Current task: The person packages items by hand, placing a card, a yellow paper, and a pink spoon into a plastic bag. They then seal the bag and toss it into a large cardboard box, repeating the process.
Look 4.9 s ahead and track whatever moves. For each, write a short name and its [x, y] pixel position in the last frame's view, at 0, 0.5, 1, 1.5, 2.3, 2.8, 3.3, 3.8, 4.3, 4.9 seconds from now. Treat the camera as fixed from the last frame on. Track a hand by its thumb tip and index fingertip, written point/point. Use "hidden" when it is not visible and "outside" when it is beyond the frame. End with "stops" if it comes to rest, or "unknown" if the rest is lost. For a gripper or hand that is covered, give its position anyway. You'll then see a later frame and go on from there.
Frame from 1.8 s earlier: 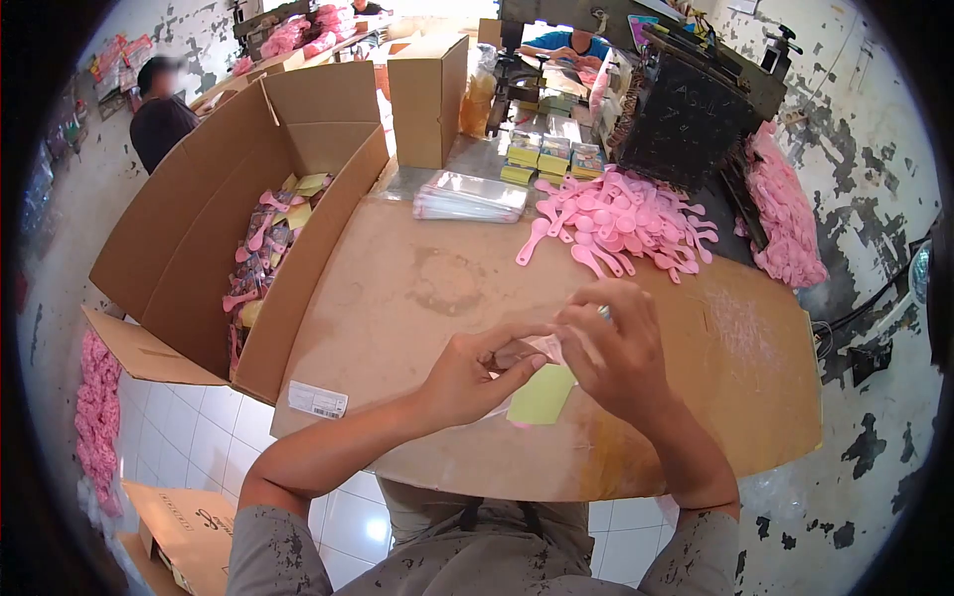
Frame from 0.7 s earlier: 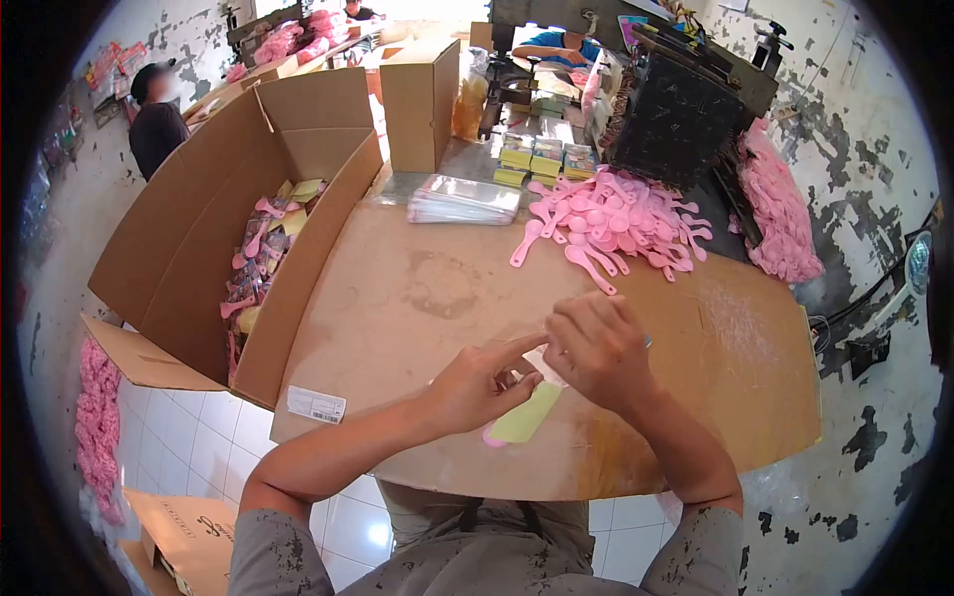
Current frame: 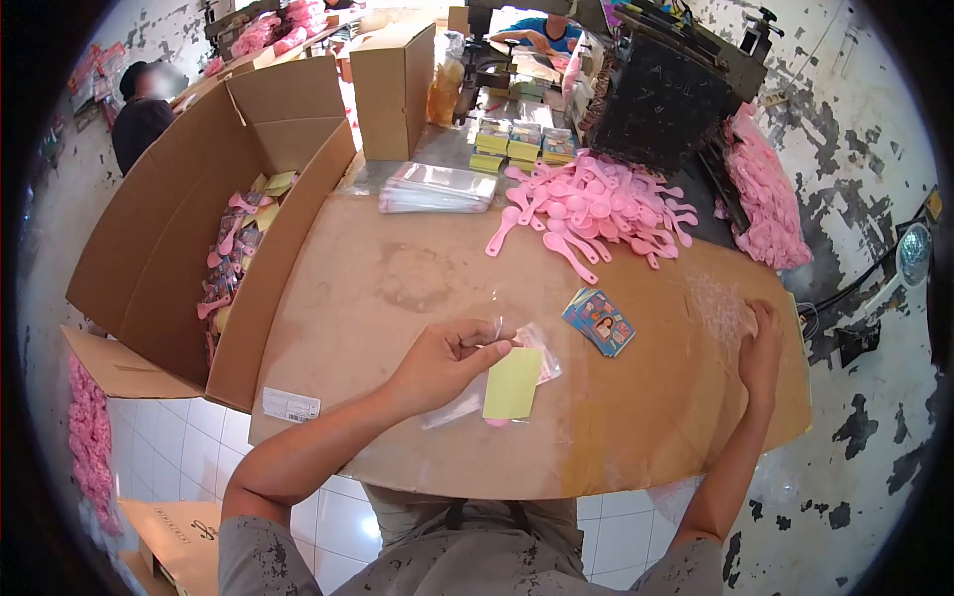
clear packet with card and pink spoon: [511, 380] [514, 374] [522, 378] [525, 377] [292, 186] hidden hidden hidden hidden hidden
clear plastic bag: hidden hidden hidden hidden [481, 377] [488, 374] [486, 376] [478, 356] [485, 379] [488, 386]
blue picture card with yellow back: [602, 323] [602, 323] [602, 323] [602, 323] [602, 323] [604, 312] [542, 365] [555, 355] [542, 366] [492, 383]
left hand: [504, 348]/[514, 338] [500, 344]/[511, 338] [498, 357]/[508, 343] [499, 353]/[511, 338] [381, 241]/[391, 219] [491, 346]/[486, 336] [495, 339]/[491, 326] [488, 325]/[485, 299] [506, 363]/[507, 323] [506, 359]/[507, 323]
right hand: [753, 333]/[749, 306] [534, 352]/[526, 338] [552, 349]/[541, 341] [550, 352]/[542, 328] [625, 307]/[632, 284] [610, 320]/[615, 302] [547, 372]/[536, 347] [560, 358]/[551, 336] [552, 364]/[541, 342] [527, 378]/[521, 350]

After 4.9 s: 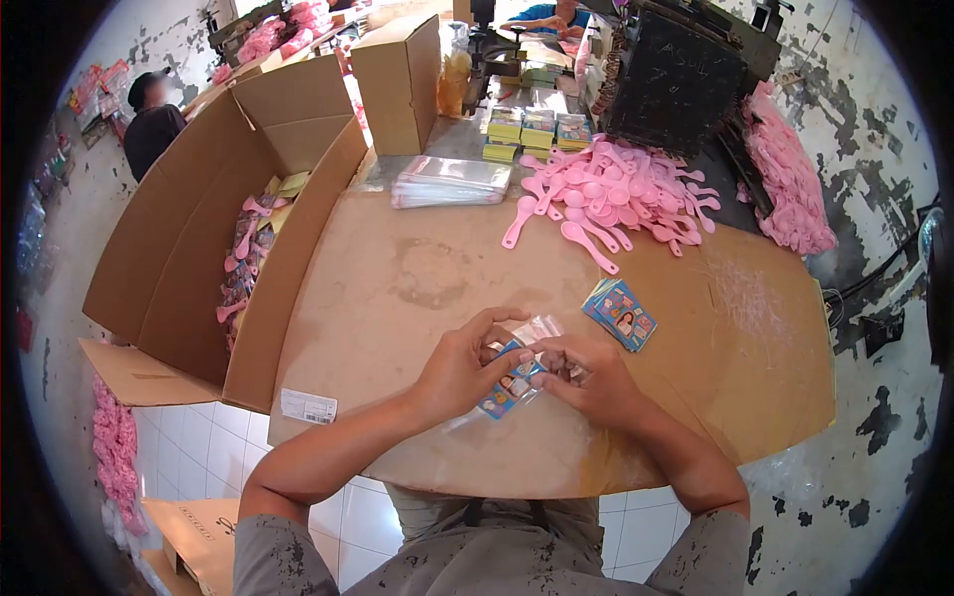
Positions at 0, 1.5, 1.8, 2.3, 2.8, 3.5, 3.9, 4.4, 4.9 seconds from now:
clear plastic bag: [499, 387] [484, 390] [477, 398] [479, 411] [493, 390] [491, 412] [495, 405] [495, 383] [505, 369]
blue picture card with yellow back: [507, 383] [492, 385] [497, 395] [511, 407] [516, 393] [505, 414] [509, 409] [508, 383] [514, 371]
pink plastic spoon: [587, 244] [549, 333] [502, 376] [521, 394] [519, 366] hidden hidden hidden hidden
left hand: [522, 356]/[522, 318] [514, 350]/[526, 328] [519, 359]/[535, 343] [515, 362]/[538, 336] [518, 367]/[538, 334] [513, 366]/[521, 326] [517, 355]/[531, 326] [504, 328]/[516, 300] [500, 322]/[504, 286]
right hand: [544, 375]/[538, 346] [563, 327]/[552, 317] [522, 359]/[495, 310] [544, 371]/[533, 361] [547, 343]/[548, 326] [528, 349]/[526, 328] [615, 296]/[619, 292] [762, 302]/[764, 273] [530, 348]/[518, 321]

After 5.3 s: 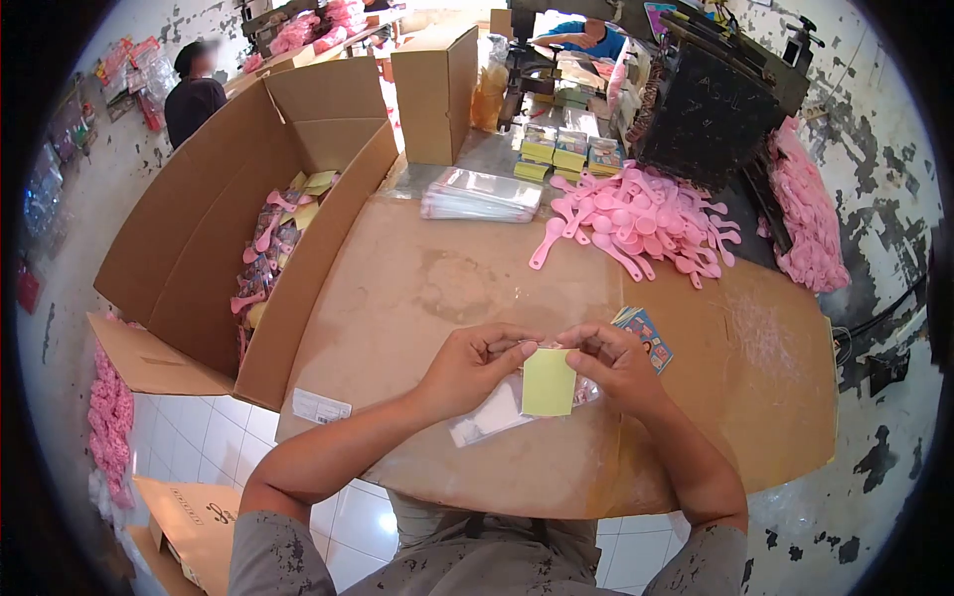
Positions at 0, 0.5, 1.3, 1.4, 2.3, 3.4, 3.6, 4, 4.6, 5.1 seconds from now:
clear plastic bag: [549, 380] [551, 382] [550, 386] [551, 384] [249, 221] hidden hidden hidden hidden hidden
blue picture card with yellow back: [549, 381] [551, 385] [550, 387] [550, 386] [247, 226] hidden hidden hidden hidden hidden
clear plastic bag: hidden hidden hidden hidden [516, 397] [514, 392] [514, 390] [505, 384] [495, 370] [499, 388]
blue picture card with yellow back: [645, 338] [645, 338] [645, 338] [645, 338] [645, 338] [569, 394] [571, 394] [571, 394] [570, 392] [597, 332]
left hand: [530, 351]/[540, 339] [529, 356]/[543, 339] [530, 356]/[541, 341] [530, 356]/[541, 341] [411, 252]/[436, 241] [525, 360]/[521, 352] [525, 354]/[520, 343] [522, 353]/[523, 338] [515, 334]/[524, 319] [528, 352]/[533, 335]
right hand: [566, 361]/[559, 341] [580, 348]/[568, 342] [577, 357]/[570, 345] [576, 359]/[568, 337] [659, 331]/[663, 311] [583, 399]/[576, 386] [583, 403]/[576, 385] [583, 402]/[575, 384] [581, 399]/[574, 382] [607, 342]/[612, 309]

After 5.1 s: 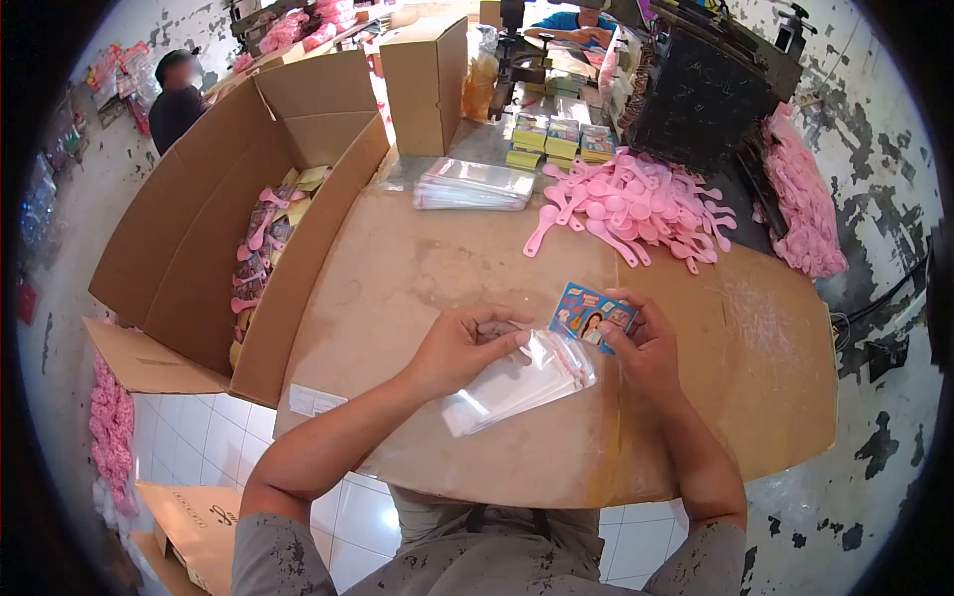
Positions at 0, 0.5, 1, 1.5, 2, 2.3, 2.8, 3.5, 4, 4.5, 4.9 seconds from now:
blue picture card with yellow back: [593, 317] [577, 344] [574, 354] [540, 362] [508, 378] [501, 378] [502, 384] [496, 371] [501, 356] [511, 366] [509, 371]
pink plastic spoon: [541, 229] [541, 229] [541, 229] [541, 229] [541, 229] [541, 229] [541, 229] [548, 266] [566, 293] [541, 308] [510, 364]
left hand: [524, 339]/[528, 322] [528, 356]/[536, 328] [532, 363]/[540, 325] [535, 368]/[546, 330] [530, 358]/[537, 337] [528, 362]/[536, 338] [527, 370]/[534, 349] [522, 348]/[535, 319] [522, 339]/[530, 308] [521, 338]/[531, 322] [522, 344]/[538, 326]
right hand: [603, 327]/[607, 294] [593, 345]/[590, 314] [589, 352]/[582, 325] [572, 353]/[571, 338] [553, 209]/[559, 178] [544, 202]/[551, 173] [593, 253]/[590, 234] [534, 238]/[530, 216] [588, 261]/[590, 232] [560, 286]/[562, 256] [556, 313]/[531, 310]

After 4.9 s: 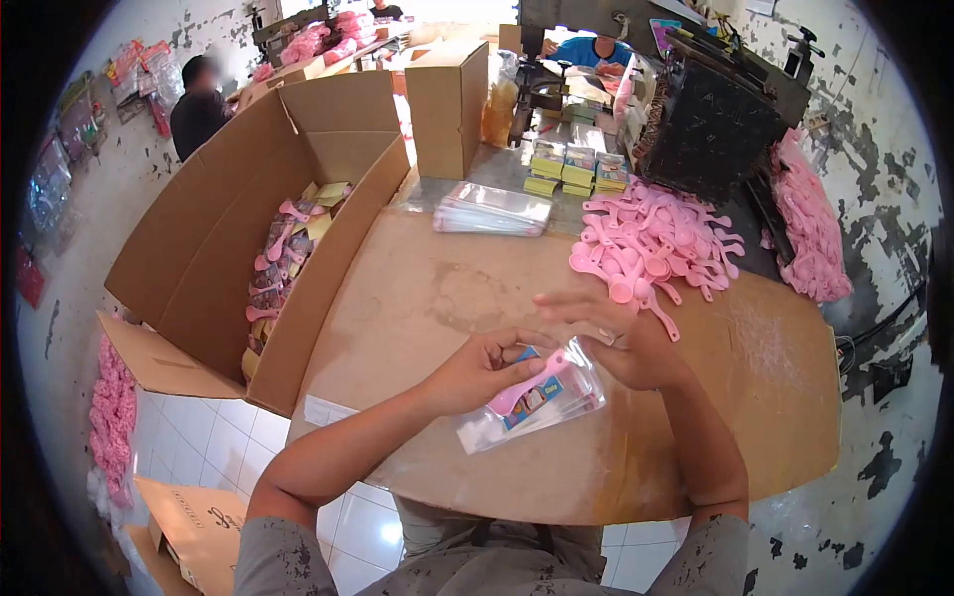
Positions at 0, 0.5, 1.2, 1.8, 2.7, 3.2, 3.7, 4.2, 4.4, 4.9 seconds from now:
clear plastic bag: [520, 399] [533, 384] [546, 374] [549, 372] [541, 404] [542, 388] [547, 379] stops
blue picture card with yellow back: [526, 390] [529, 387] [548, 393] [551, 387] [541, 411] [542, 396] [547, 382] stops
pink plastic spoon: [526, 384] [563, 361] hidden hidden hidden hidden hidden hidden hidden hidden
left hand: [538, 366]/[554, 350] [551, 394]/[561, 340] [532, 356]/[547, 330] [532, 353]/[548, 327] [540, 379]/[548, 347] [535, 353]/[544, 332] [530, 341]/[541, 333] [533, 348]/[542, 341] stops
right hand: [573, 337]/[549, 334] [590, 339]/[585, 328] [565, 340]/[564, 329] [572, 330]/[569, 312] [614, 311]/[620, 302] [795, 356]/[801, 333] [778, 326]/[780, 310] [591, 369]/[592, 335] [568, 353]/[560, 339] [583, 351]/[570, 343]

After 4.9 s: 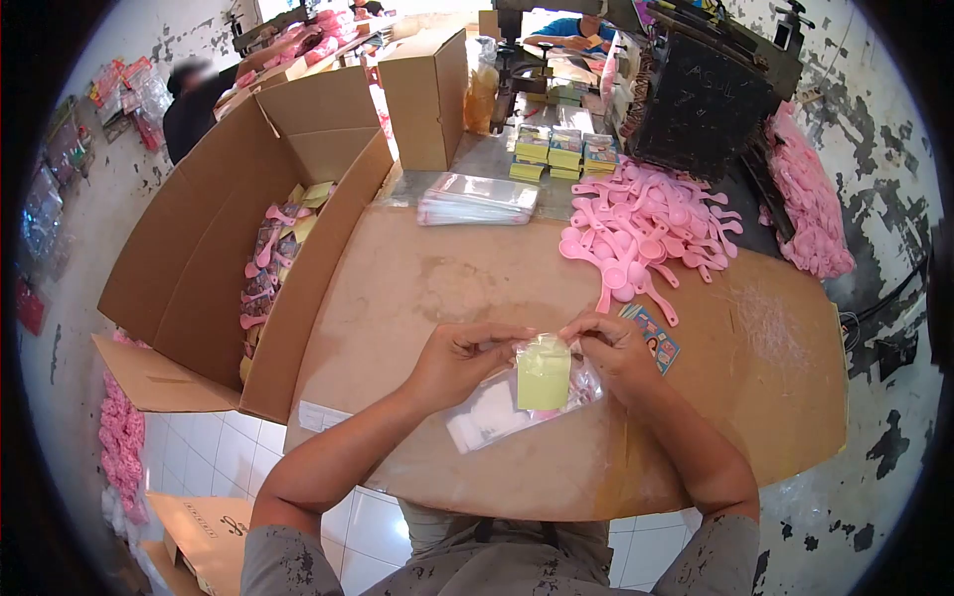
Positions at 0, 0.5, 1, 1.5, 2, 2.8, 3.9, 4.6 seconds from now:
clear plastic bag: [543, 374] [540, 378] [542, 352] [221, 256] hidden hidden hidden hidden
blue picture card with yellow back: [543, 377] [540, 379] [542, 350] [223, 261] hidden hidden hidden hidden
clear plastic bag: hidden hidden hidden [512, 400] [512, 394] [484, 377] [523, 399] [508, 399]
blue picture card with yellow back: [651, 338] [651, 338] [651, 338] [651, 338] [642, 340] [569, 392] [554, 388] [505, 401]
left hand: [518, 350]/[529, 334] [519, 347]/[529, 337] [522, 337]/[528, 310] [441, 270]/[446, 246] [521, 364]/[516, 350] [497, 326]/[502, 311] [540, 390]/[550, 346] [531, 365]/[541, 342]
right hand: [574, 342]/[561, 335] [567, 351]/[557, 344] [567, 362]/[557, 341] [656, 333]/[663, 316] [660, 335]/[662, 323] [585, 387]/[576, 365] [569, 373]/[565, 346] [629, 278]/[620, 259]

